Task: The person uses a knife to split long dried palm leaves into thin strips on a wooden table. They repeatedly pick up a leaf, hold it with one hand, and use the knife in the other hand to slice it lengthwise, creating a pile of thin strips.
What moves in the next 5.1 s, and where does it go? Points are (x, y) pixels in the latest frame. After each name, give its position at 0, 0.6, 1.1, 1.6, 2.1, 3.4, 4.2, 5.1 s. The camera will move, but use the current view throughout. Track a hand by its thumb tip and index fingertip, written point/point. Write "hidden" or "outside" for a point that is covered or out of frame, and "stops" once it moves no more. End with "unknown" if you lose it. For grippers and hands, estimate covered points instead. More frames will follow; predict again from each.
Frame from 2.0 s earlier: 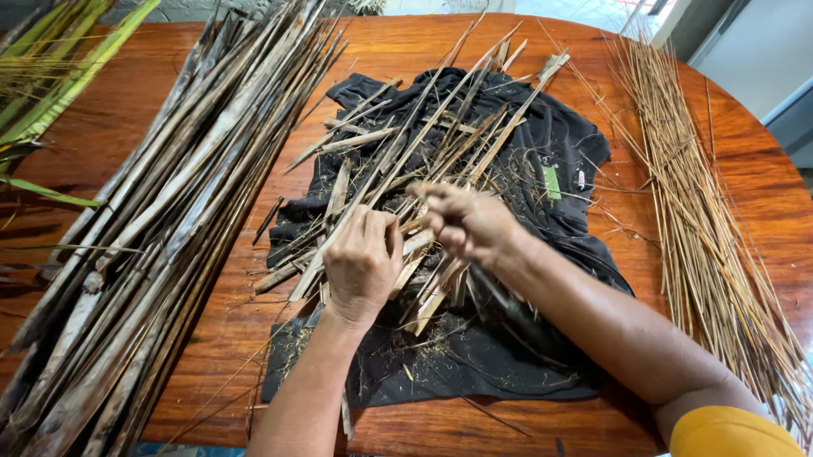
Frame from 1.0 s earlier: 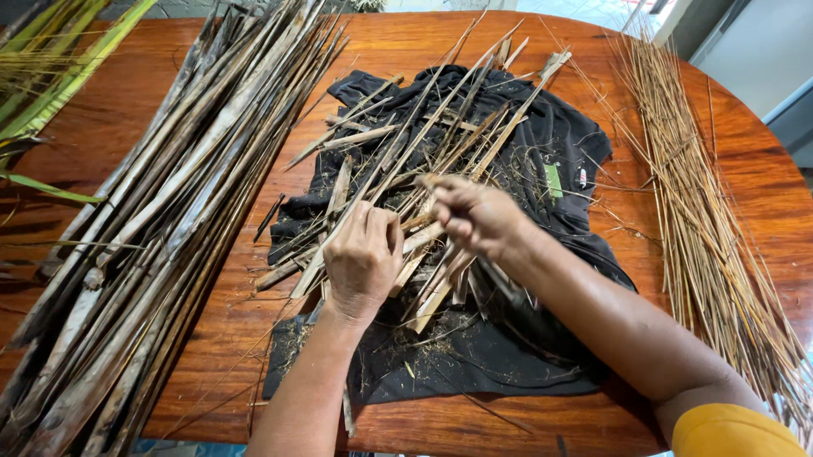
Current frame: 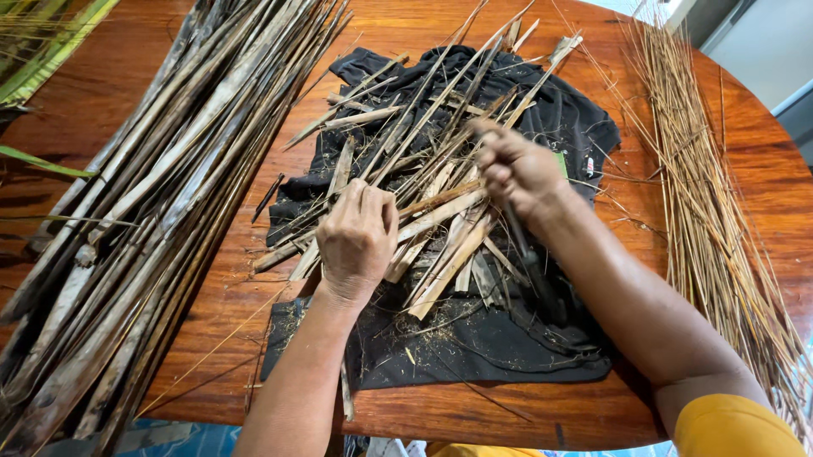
knife with black handle: (521, 241) (520, 238) (490, 288) (522, 258) (538, 229) (502, 277) (504, 264) (485, 243)
thin palm midrib stick: (356, 228) (357, 229) (365, 230) (376, 214) (420, 192) (416, 187) (412, 202) (266, 91)
left hand: (382, 196)/(386, 212) (394, 197)/(394, 200) (392, 203)/(392, 209) (383, 199)/(382, 202) (384, 197)/(382, 198) (398, 200)/(396, 204) (401, 211)/(401, 213) (362, 181)/(351, 177)
right hand: (486, 142)/(476, 124) (482, 140)/(475, 135) (422, 206)/(408, 196) (472, 161)/(457, 151) (516, 128)/(511, 113) (444, 188)/(432, 175) (445, 181)/(434, 171) (453, 179)/(446, 173)

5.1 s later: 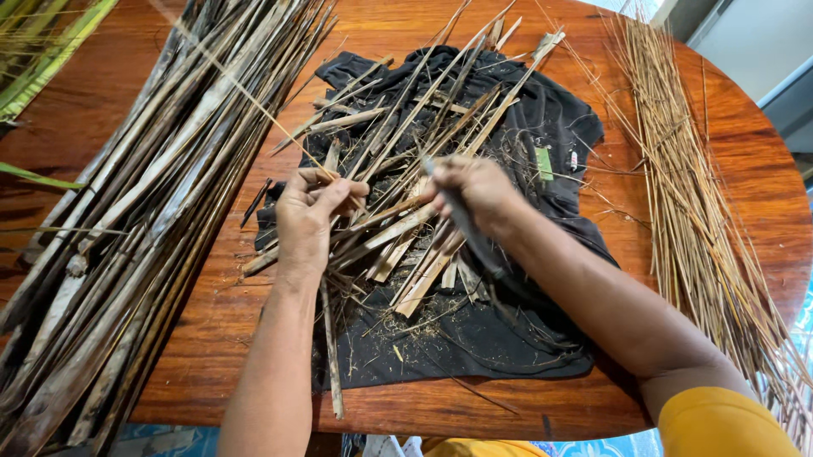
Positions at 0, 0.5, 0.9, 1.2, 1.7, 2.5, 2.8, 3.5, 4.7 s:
knife with black handle: (473, 239) (466, 263) (465, 261) (468, 261) (472, 265) (478, 272) stops
thin palm midrib stick: (248, 95) (286, 100) (277, 109) (295, 91) (258, 102) (368, 174) (733, 186) hidden hidden
bundle of thin golden palm sticks: (690, 201) (690, 201) (690, 201) (690, 201) (690, 201) (690, 201) (690, 201) (694, 204) (710, 184)
left hand: (346, 180)/(335, 177) (368, 190)/(357, 182) (386, 201)/(372, 195) (394, 210)/(379, 197) (341, 182)/(341, 183) (166, 159)/(173, 160) (135, 170)/(141, 172) (211, 163)/(215, 165) (238, 165)/(238, 168)
right hand: (437, 176)/(430, 170) (412, 200)/(412, 204) (400, 213)/(403, 214) (404, 221)/(414, 223) (406, 247)/(401, 222) (532, 215)/(547, 220) (748, 219)/(732, 214) (683, 228)/(737, 202) (665, 202)/(700, 222)

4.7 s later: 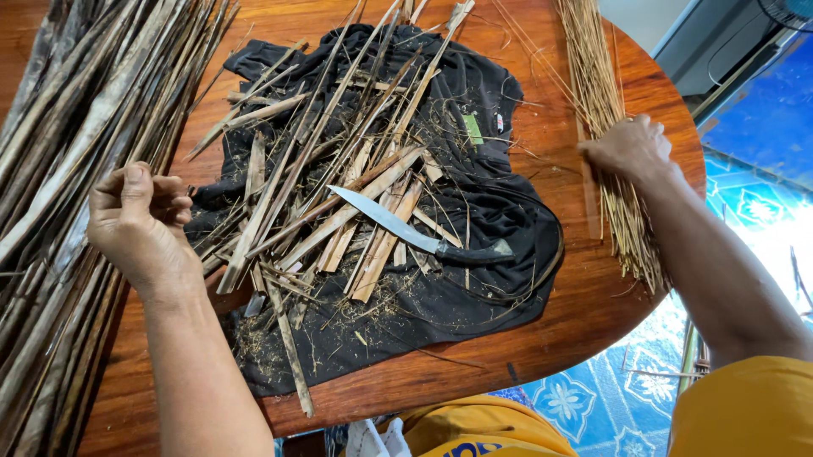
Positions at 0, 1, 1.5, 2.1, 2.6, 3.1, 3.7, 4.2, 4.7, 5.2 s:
knife with black handle: (422, 240) (422, 240) (422, 240) (422, 240) (422, 240) (422, 240) (422, 240) (401, 233) (388, 217) (401, 217)
bundle of thin golden palm sticks: (603, 114) (586, 120) stops
left hand: (137, 168)/(138, 172) (150, 172)/(151, 177) (146, 170)/(148, 176) (149, 169)/(149, 175) (149, 172)/(148, 176) (160, 171)/(164, 169) (241, 182)/(218, 183) (260, 209)/(257, 210) (200, 196)/(188, 195) (122, 249)/(114, 249)
right hand: (580, 147)/(611, 160) (550, 103)/(551, 120) (544, 72)/(535, 64) (523, 122)/(511, 116) (536, 176)/(545, 165) (457, 102)/(441, 91) (375, 220)/(376, 194) (359, 224)/(368, 205) (351, 201)/(363, 186) (355, 179)/(353, 166)

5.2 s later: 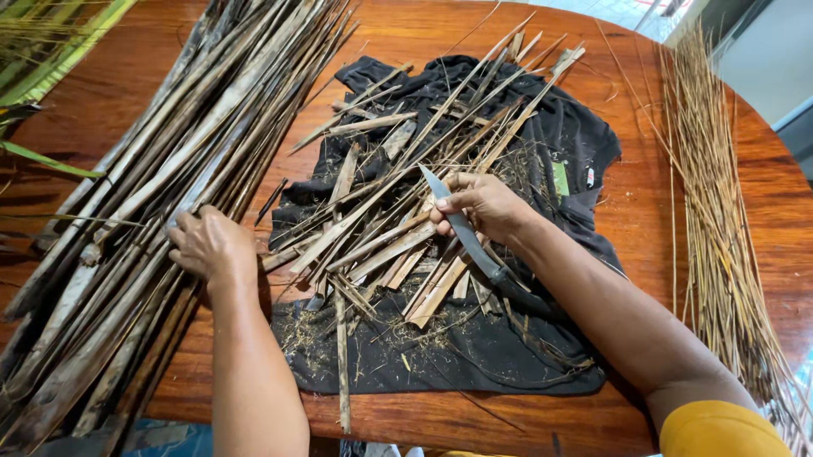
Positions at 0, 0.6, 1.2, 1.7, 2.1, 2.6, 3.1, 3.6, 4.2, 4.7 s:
knife with black handle: (480, 256) (482, 258) (482, 256) (495, 246) (505, 236) (481, 268) (481, 265) (467, 278) (471, 267) (479, 271)
long brown dried palm leaf: (203, 260) (192, 262) (328, 215) (338, 215) (366, 213) (382, 206) (397, 197) (400, 203) (393, 212) (405, 208)
left hand: (223, 223)/(216, 222) (232, 224)/(220, 223) (352, 195)/(341, 191) (351, 222)/(337, 206) (375, 213)/(363, 230) (383, 216)/(384, 218) (388, 211)/(387, 200) (392, 212)/(394, 218) (380, 215)/(389, 215) (395, 221)/(402, 228)
right hand: (438, 207)/(439, 194) (442, 201)/(435, 196) (438, 203)/(425, 191) (449, 181)/(439, 179) (465, 166)/(460, 167) (430, 206)/(415, 199) (436, 195)/(428, 181) (406, 220)/(399, 206) (421, 236)/(391, 204) (423, 230)/(409, 213)

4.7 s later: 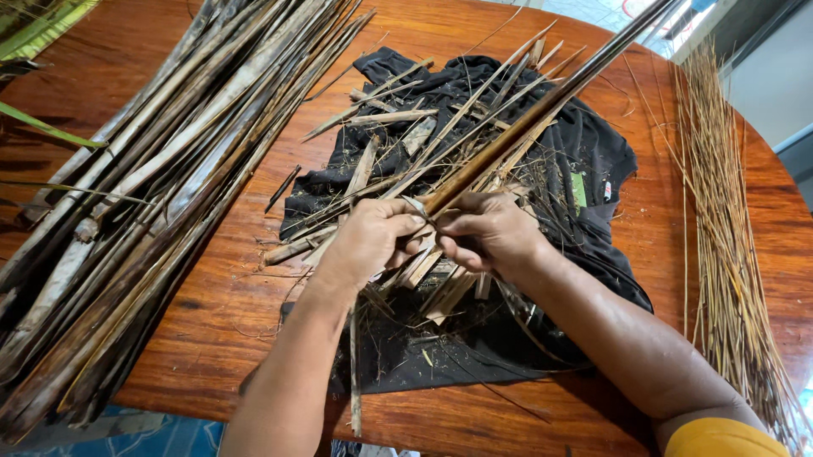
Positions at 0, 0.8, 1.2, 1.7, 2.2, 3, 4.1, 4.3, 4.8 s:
knife with black handle: (495, 277) (600, 210) (647, 198) (632, 212) (632, 212) (503, 267) (493, 270) stops
long brown dried palm leaf: (429, 207) (258, 201) (167, 210) (330, 215) (352, 212) (401, 207) stops
narrow brown palm leaf strip: hidden (482, 141) (425, 171) (467, 178) stops
left hand: (419, 219)/(426, 227) (274, 207)/(273, 214) (165, 196)/(168, 195) (360, 185)/(362, 190) (378, 195)/(386, 200) (417, 206)/(420, 203) (411, 209)/(406, 211) (412, 211)/(408, 206) (411, 208)/(415, 218)
right hand: (445, 231)/(431, 212) (618, 132)/(624, 125) (677, 152)/(694, 142) (530, 150)/(523, 124) (521, 180)/(520, 177) (439, 208)/(423, 189) (444, 207)/(429, 188) (442, 205)/(429, 188) (437, 212)/(423, 193)

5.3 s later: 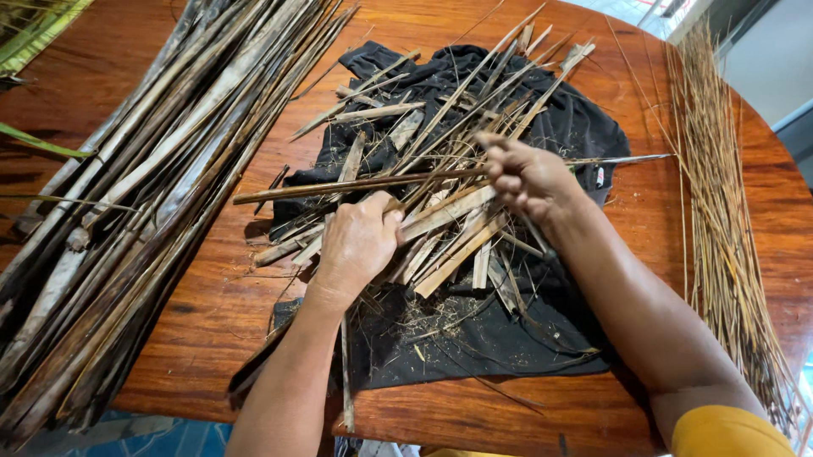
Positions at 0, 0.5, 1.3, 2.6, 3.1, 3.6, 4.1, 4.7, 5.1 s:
knife with black handle: (536, 235) (489, 268) (554, 212) (490, 274) (523, 251) (538, 227) (489, 271) (524, 236) (483, 276)
long brown dried palm leaf: (381, 216) (373, 209) (381, 220) (372, 223) (361, 222) (357, 216) (377, 226) (373, 230) (369, 227)
left hand: (400, 216)/(398, 217) (383, 205)/(381, 202) (414, 224)/(407, 243) (390, 207)/(391, 206) (385, 211)/(386, 212) (389, 208)/(385, 200) (399, 207)/(395, 210) (403, 212)/(400, 210) (393, 207)/(391, 210)
right hand: (496, 153)/(485, 140) (434, 199)/(418, 183) (530, 124)/(535, 119) (429, 207)/(416, 193) (470, 170)/(454, 159) (507, 146)/(502, 136) (431, 200)/(419, 189) (487, 148)/(482, 140) (427, 205)/(415, 193)

